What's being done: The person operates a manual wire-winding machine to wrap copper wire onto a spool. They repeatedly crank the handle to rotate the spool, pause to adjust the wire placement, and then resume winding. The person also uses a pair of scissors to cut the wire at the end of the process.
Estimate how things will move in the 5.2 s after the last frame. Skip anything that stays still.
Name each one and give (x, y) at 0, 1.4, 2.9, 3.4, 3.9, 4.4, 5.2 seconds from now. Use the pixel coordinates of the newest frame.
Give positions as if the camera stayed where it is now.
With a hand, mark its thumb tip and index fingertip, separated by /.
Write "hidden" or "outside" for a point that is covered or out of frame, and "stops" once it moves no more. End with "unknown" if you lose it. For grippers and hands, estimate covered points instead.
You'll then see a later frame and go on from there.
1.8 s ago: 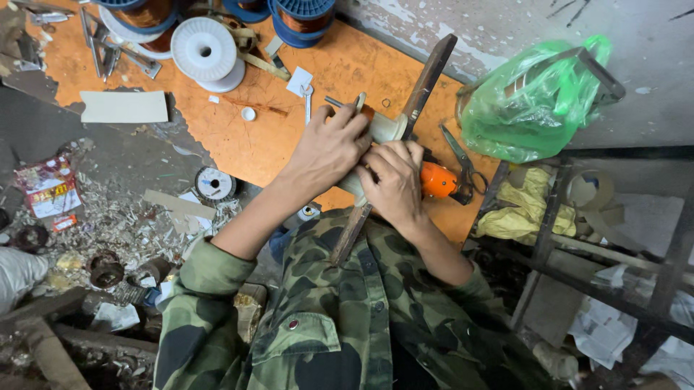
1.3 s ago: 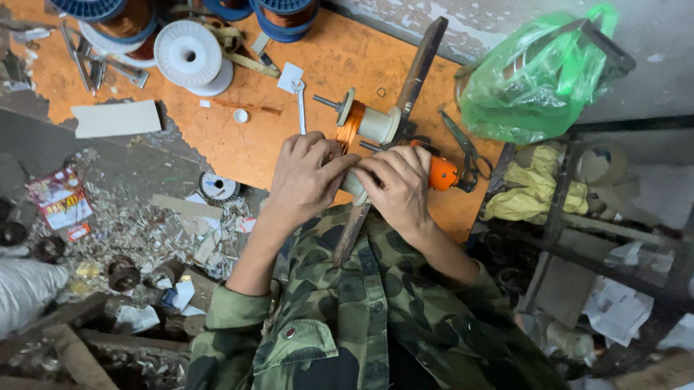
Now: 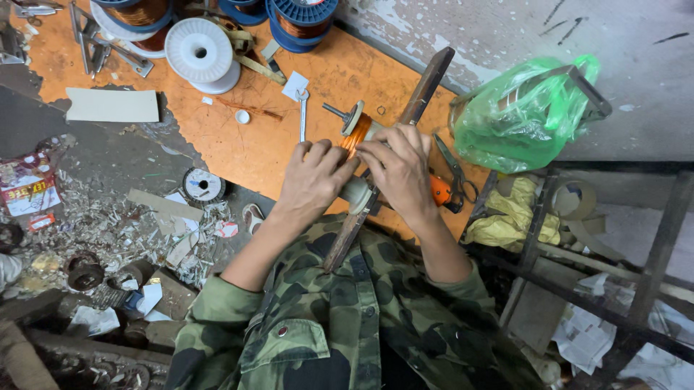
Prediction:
large metal scissors: (455, 173) (454, 170) (414, 166) (481, 150) (477, 175) (454, 164) (446, 205)
wooden winding arm with white spools and copper coil: (371, 154) (365, 159) (360, 166) (366, 159) (365, 160) (365, 160) (357, 178)
left hand: (344, 173)/(355, 155) (351, 171)/(346, 149) (346, 151)/(343, 140) (372, 170)/(331, 120) (343, 148)/(327, 126) (300, 145)/(307, 143) (320, 230)/(324, 225)
right hand: (359, 157)/(361, 145) (466, 174)/(473, 164) (449, 195)/(427, 157) (475, 186)/(501, 143) (477, 201)/(493, 171) (460, 190)/(466, 160) (418, 215)/(434, 206)

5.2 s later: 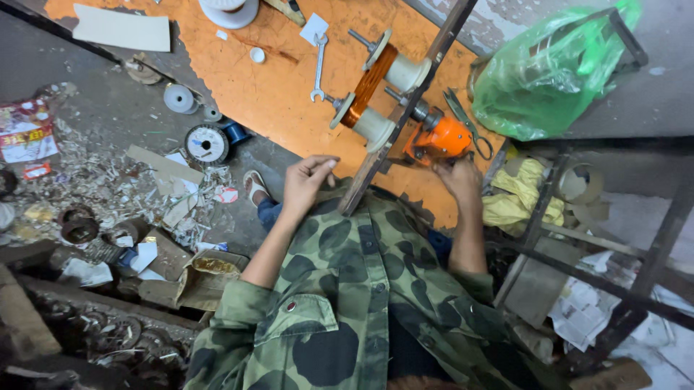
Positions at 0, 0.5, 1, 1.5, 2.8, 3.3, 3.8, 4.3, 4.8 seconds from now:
wooden winding arm with white spools and copper coil: (382, 95) (373, 115) (364, 106) (363, 102) (353, 136) (347, 138) (355, 137) stops
orange winder crank handle: (425, 152) (442, 162) (440, 166) (446, 178) (458, 167) (431, 172) (441, 193) (476, 181) (455, 164)
left hand: (333, 164)/(337, 161) (315, 182)/(318, 181) (314, 171)/(317, 172) (316, 161)/(320, 162) (302, 180)/(307, 183) (313, 164)/(318, 166) (314, 166)/(319, 168) (310, 177)/(315, 179) (314, 170)/(319, 172)
right hand: (432, 166)/(449, 158) (424, 167)/(445, 157) (416, 179)/(436, 177) (429, 194)/(446, 206) (483, 126)/(479, 152) (420, 157)/(434, 151) (456, 195)/(452, 218) (522, 156)/(511, 177) (461, 133)/(457, 156)

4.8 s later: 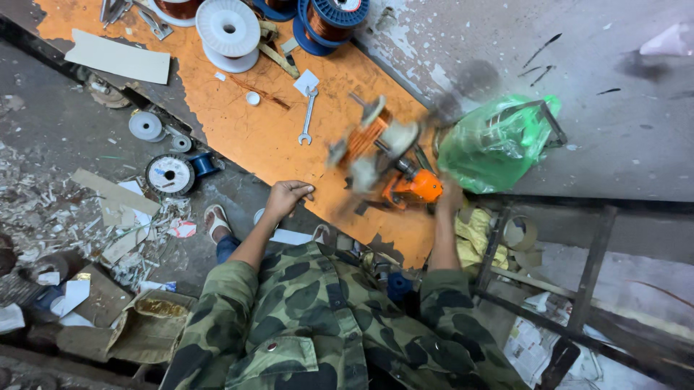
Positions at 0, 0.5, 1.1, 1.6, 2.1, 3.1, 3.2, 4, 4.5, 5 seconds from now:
wooden winding arm with white spools and copper coil: (377, 148) (388, 138) (380, 134) (382, 146) (379, 139) (393, 131) (384, 144) (391, 134) (382, 139) (381, 137)
orange winder crank handle: (438, 188) (425, 217) (453, 181) (425, 201) (440, 214) (419, 212) (423, 214) (447, 176) (424, 211) (464, 185)
right hand: (446, 160)/(440, 181) (435, 217)/(432, 242) (486, 155)/(484, 175) (414, 186)/(420, 197) (468, 208)/(464, 231) (420, 202)/(420, 218) (429, 212)/(427, 231) (459, 146)/(456, 167) (431, 209)/(430, 230) (502, 161)/(493, 181)

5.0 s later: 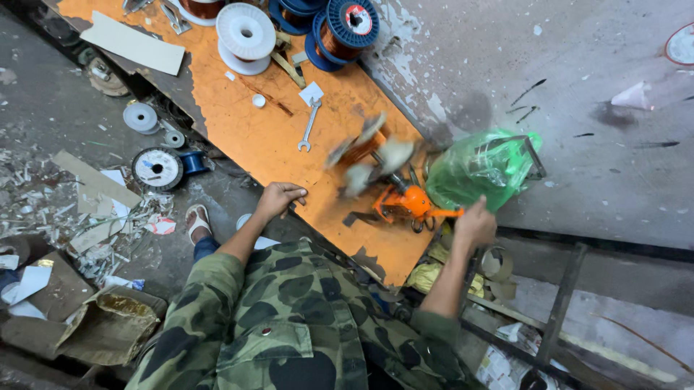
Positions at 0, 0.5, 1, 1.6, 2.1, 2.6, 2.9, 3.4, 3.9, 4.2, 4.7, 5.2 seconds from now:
wooden winding arm with white spools and copper coil: (372, 158) (377, 154) (385, 150) (374, 158) (375, 154) (379, 158) (376, 158) (376, 155) (380, 159) (374, 158) (381, 153) (384, 152)
orange winder crank handle: (446, 213) (410, 217) (420, 236) (433, 200) (407, 232) (449, 216) (435, 198) (407, 233) (450, 216) (435, 199) (409, 232) (448, 220)
right hand: (483, 194)/(473, 212) (411, 196)/(417, 199) (442, 235)/(435, 255) (450, 176)/(448, 197) (410, 229)/(411, 247) (485, 195)/(477, 215) (451, 173)/(447, 196) (410, 230)/(408, 246) (484, 196)/(475, 212) (450, 174)/(449, 196) (412, 230)/(408, 250) (484, 202)/(477, 219)

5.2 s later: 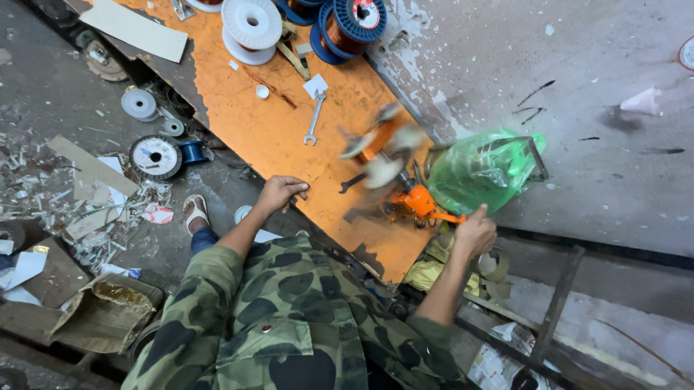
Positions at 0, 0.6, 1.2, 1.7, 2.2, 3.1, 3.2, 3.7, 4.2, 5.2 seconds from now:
orange winder crank handle: (447, 218) (407, 216) (432, 228) (435, 196) (406, 227) (437, 198) (429, 205) (413, 230) (449, 207) (419, 232)
right hand: (483, 202)/(475, 218) (404, 199)/(410, 204) (464, 224)/(455, 240) (453, 172)/(448, 195) (409, 224)/(403, 240) (448, 173)/(445, 194) (430, 180)/(428, 198) (420, 230)/(413, 251) (484, 187)/(472, 203) (437, 230)/(432, 252)

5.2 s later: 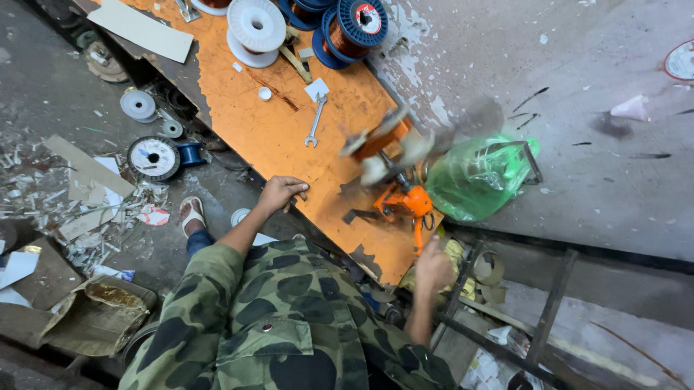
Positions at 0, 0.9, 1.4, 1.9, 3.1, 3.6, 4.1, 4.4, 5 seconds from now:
wooden winding arm with white spools and copper coil: (388, 147) (379, 150) (389, 148) (357, 155) (385, 147) (379, 140) (392, 142) (388, 142) (385, 149)
orange winder crank handle: (419, 234) (413, 216) (419, 234) (434, 204) (442, 219) (422, 199) (410, 225) (428, 221) (430, 205)
right hand: (437, 233)/(430, 254) (407, 197)/(411, 193) (438, 233)/(431, 255) (472, 176)/(462, 196) (475, 205)/(465, 220) (425, 178)/(429, 185) (416, 225)/(407, 244) (456, 217)/(450, 233) (444, 176)/(438, 198)

